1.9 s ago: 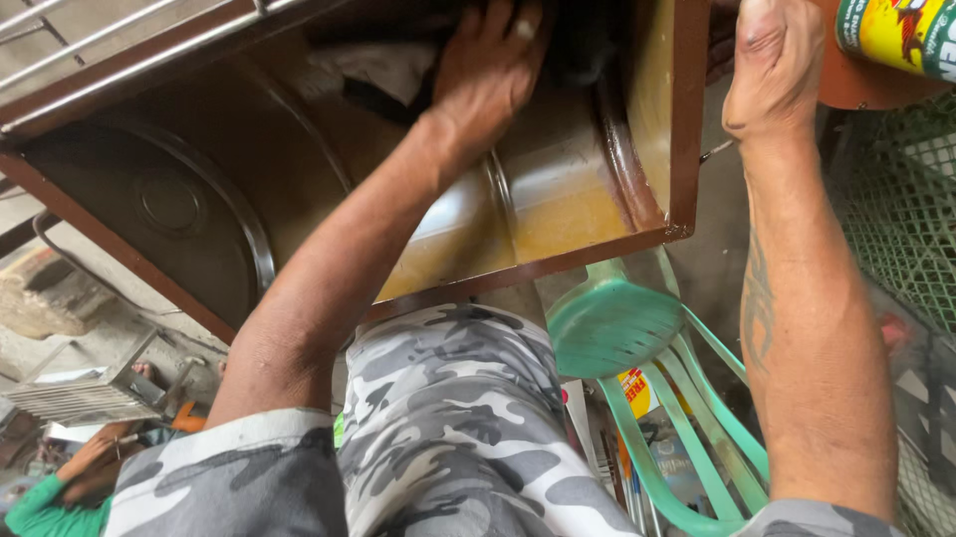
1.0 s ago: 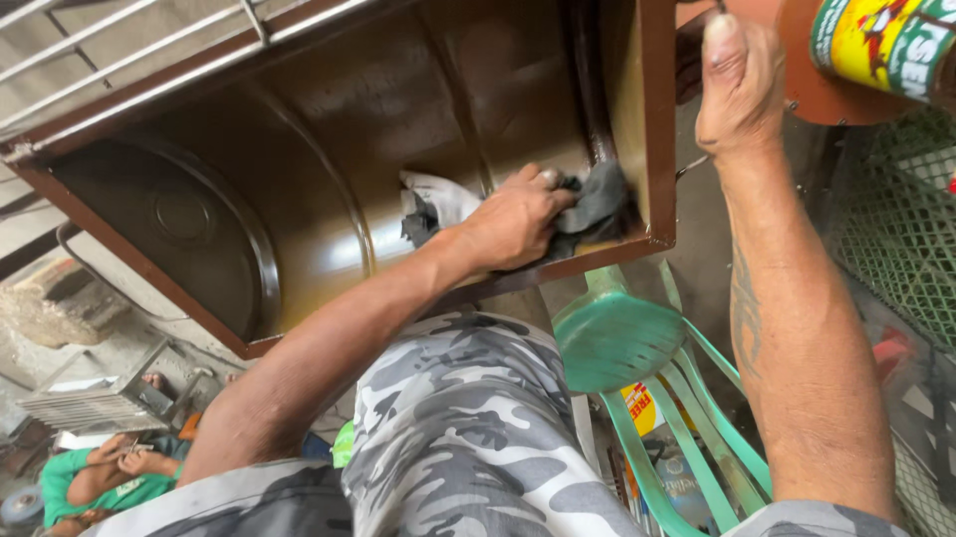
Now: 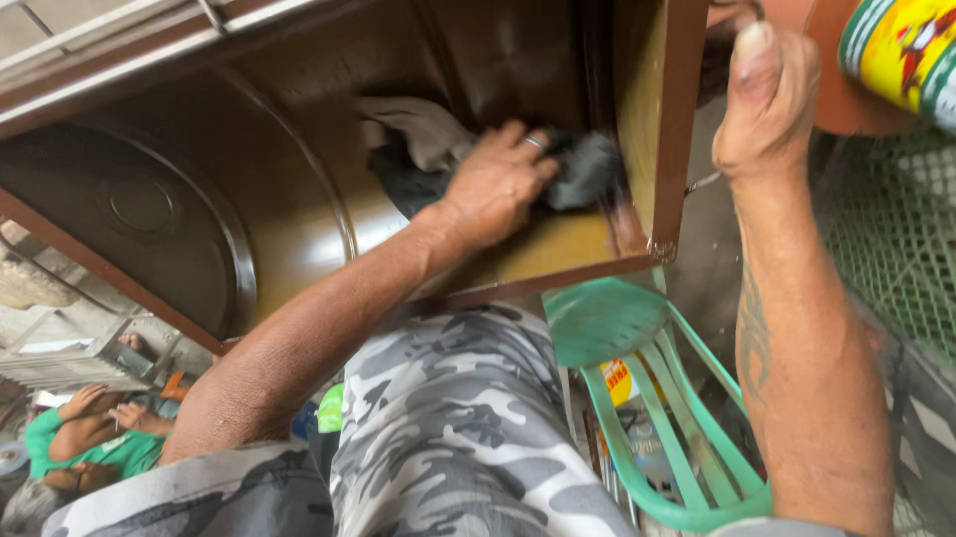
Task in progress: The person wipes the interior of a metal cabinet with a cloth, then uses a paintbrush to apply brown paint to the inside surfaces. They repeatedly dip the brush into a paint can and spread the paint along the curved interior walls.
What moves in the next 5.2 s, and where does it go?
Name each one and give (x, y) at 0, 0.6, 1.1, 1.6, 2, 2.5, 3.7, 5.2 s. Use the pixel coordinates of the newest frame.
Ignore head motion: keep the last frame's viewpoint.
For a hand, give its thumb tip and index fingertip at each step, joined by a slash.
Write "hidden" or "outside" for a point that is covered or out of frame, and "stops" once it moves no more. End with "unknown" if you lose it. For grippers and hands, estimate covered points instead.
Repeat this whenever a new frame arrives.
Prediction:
grey and black cloth rag: (478, 158) (450, 206) (479, 140) (432, 25) (444, 34) (408, 41) (509, 204) (454, 157)
left hand: (522, 198)/(549, 170) (482, 252)/(528, 233) (546, 177)/(582, 147) (491, 43)/(529, 4) (520, 46)/(540, 10) (473, 53)/(481, 23) (554, 233)/(607, 206) (505, 210)/(544, 178)
right hand: (752, 46)/(725, 66) (772, 52)/(722, 53) (760, 49)/(724, 68) (752, 30)/(737, 74) (764, 37)/(716, 64) (767, 36)/(724, 70) (774, 44)/(756, 76) (753, 59)/(704, 78)

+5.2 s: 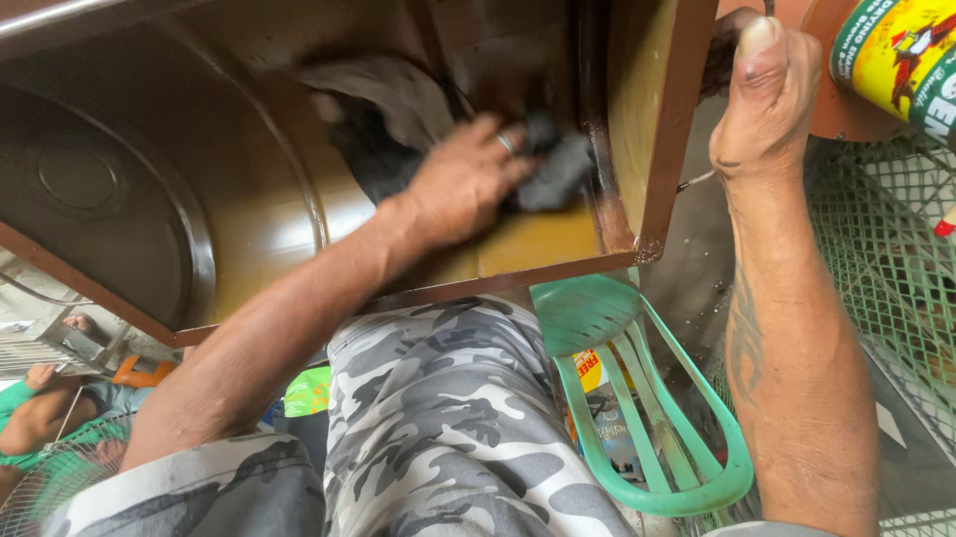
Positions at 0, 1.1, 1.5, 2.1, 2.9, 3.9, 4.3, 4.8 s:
grey and black cloth rag: (441, 137) (500, 10) (450, 34) (497, 146) (536, 154) (560, 119) (503, 150) (529, 144)
left hand: (493, 196)/(535, 163) (524, 35)/outside (565, 41)/(554, 35) (580, 166)/(565, 157) (574, 120)/(584, 135) (572, 104)/(593, 93) (475, 124)/(498, 104) (505, 151)/(536, 137)
right hand: (767, 48)/(708, 64) (767, 30)/(706, 58) (775, 33)/(742, 66) (773, 45)/(754, 79) (789, 36)/(751, 59) (800, 30)/(757, 79) (821, 53)/(768, 25) (822, 58)/(755, 47)

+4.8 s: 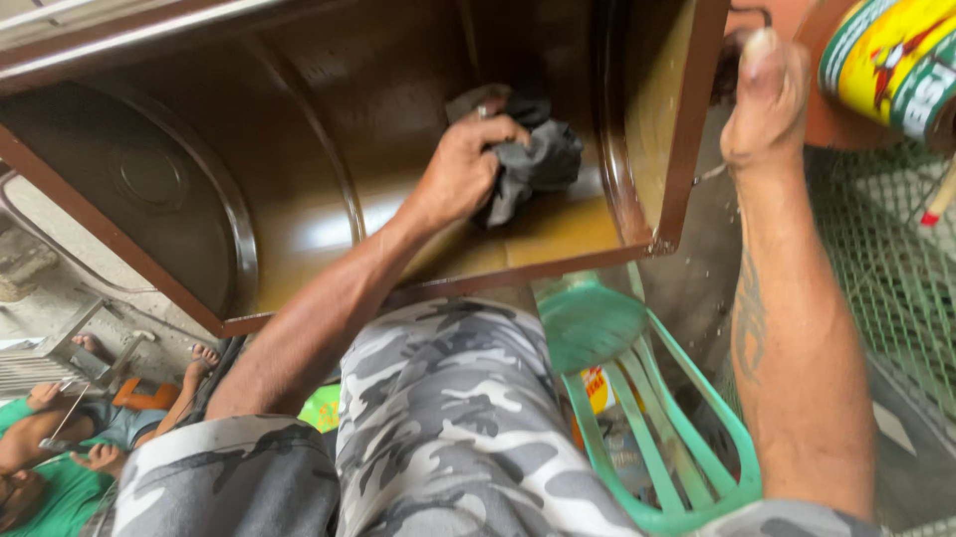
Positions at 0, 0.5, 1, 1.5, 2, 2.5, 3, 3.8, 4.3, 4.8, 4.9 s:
grey and black cloth rag: (520, 152) (531, 150) (544, 177) (517, 157) (500, 161) (502, 188) (510, 198) (243, 164) (294, 154) (257, 152) (337, 196)
left hand: (499, 158)/(526, 145) (601, 184)/(601, 146) (617, 229)/(610, 212) (575, 184)/(581, 161) (559, 208)/(564, 163) (501, 202)/(513, 140) (496, 219)/(520, 195) (300, 198)/(304, 163) (345, 176)/(347, 154) (320, 181)/(319, 153) (349, 193)/(353, 164)
right hand: (765, 69)/(713, 66) (757, 55)/(728, 83) (762, 51)/(718, 52) (745, 40)/(695, 57) (749, 32)/(730, 64) (725, 52)/(692, 47) (761, 36)/(706, 54) (763, 12)/outside outside outside outside

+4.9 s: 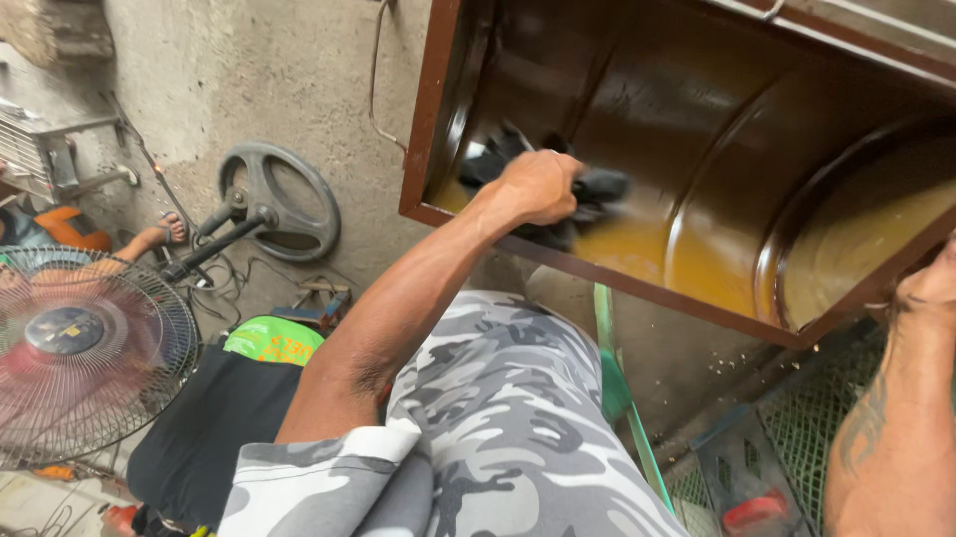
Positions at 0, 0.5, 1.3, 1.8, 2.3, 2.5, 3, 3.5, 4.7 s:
grey and black cloth rag: (544, 185) (602, 160) (576, 118) (532, 177) (575, 100) (588, 105) (553, 193) (556, 132) (490, 119)
left hand: (562, 191)/(575, 171) (592, 188)/(578, 140) (523, 251)/(546, 201) (397, 189)/(397, 161) (402, 76)/(397, 59) (409, 78)/(408, 62) (409, 75)/(413, 62) (401, 75)/(406, 55) (410, 78)/(412, 56)
right hand: (926, 250)/(902, 227) (768, 278)/(803, 228) (526, 137)/(527, 78) (502, 178)/(491, 148) (571, 83)/(577, 56) (522, 128)/(527, 76) (502, 201)/(494, 175) (572, 118)/(560, 95) (519, 117)/(489, 77)

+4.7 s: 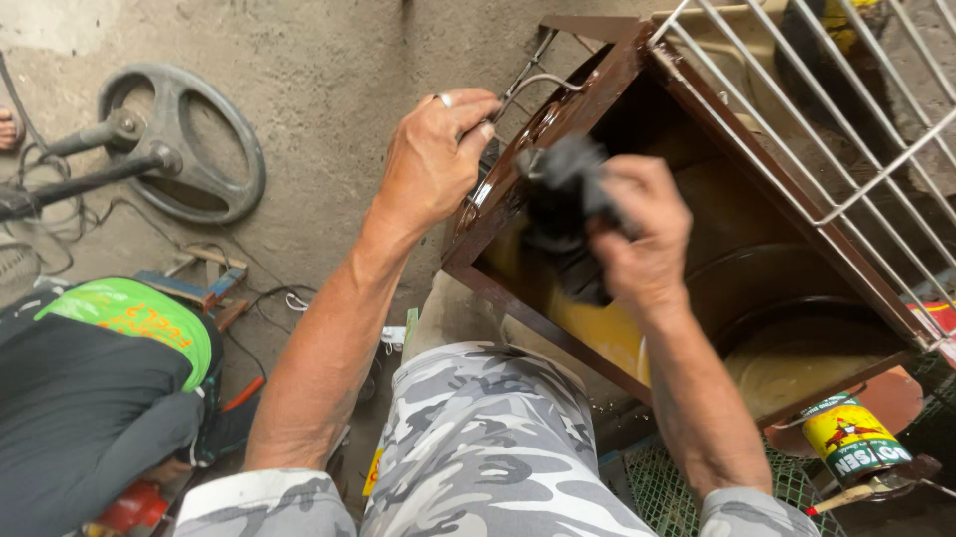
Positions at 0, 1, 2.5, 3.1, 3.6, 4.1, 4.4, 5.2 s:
grey and black cloth rag: (571, 212) (518, 250) (510, 242) (581, 283) (620, 149) (562, 227) (626, 260) (612, 243)
left hand: (493, 124)/(502, 97) (487, 128)/(494, 106) (493, 130)/(497, 112) (493, 133)/(500, 110) (496, 138)/(504, 115) (489, 133)/(492, 105) (525, 267)/(516, 211) (651, 328)/(621, 248)
right hand: (599, 222)/(591, 174) (523, 286)/(478, 243) (513, 276)/(478, 237) (588, 288)/(560, 247) (636, 166)/(623, 124) (601, 223)/(583, 182) (672, 256)/(647, 222) (644, 259)/(638, 232)

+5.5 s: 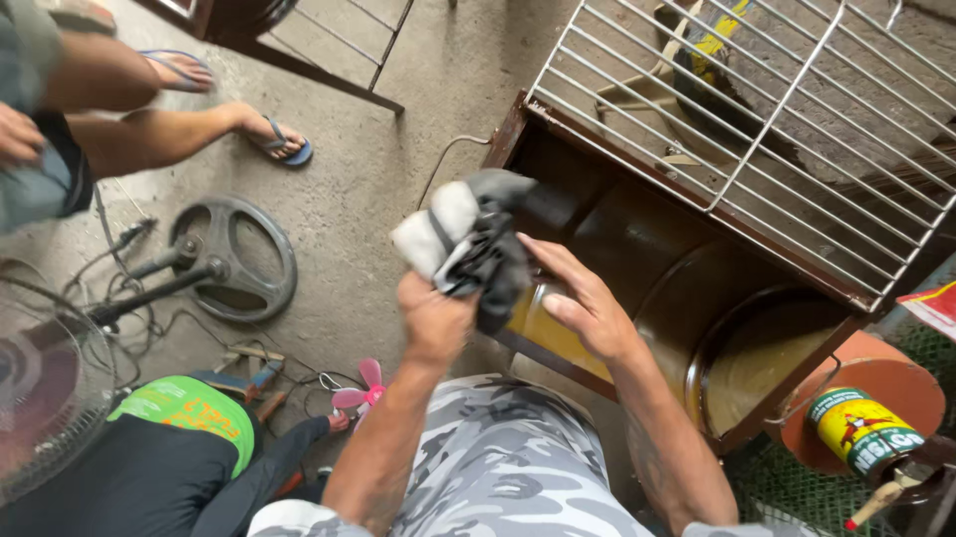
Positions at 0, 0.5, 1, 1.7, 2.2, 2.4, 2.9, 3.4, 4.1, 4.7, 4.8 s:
grey and black cloth rag: (469, 245) (490, 157) (498, 138) (499, 133) (510, 116) (479, 147) (433, 213) (416, 279) (446, 233) (415, 279) (411, 284)
left hand: (493, 266)/(478, 234) (488, 212)/(495, 170) (498, 143)/(507, 102) (488, 153)/(506, 110) (489, 120)/(496, 106) (487, 163)/(494, 141) (442, 245)/(456, 226) (415, 302)/(424, 291) (470, 261)/(473, 249) (429, 314)/(438, 298) (421, 316)/(430, 303)
right hand: (549, 304)/(530, 248) (615, 325)/(588, 288) (622, 332)/(590, 305) (626, 327)/(581, 305) (608, 336)/(577, 313) (613, 328)/(576, 310) (604, 318)/(566, 308) (615, 321)/(572, 310) (615, 335)/(572, 318) (626, 342)/(574, 321) (633, 344)/(580, 321)

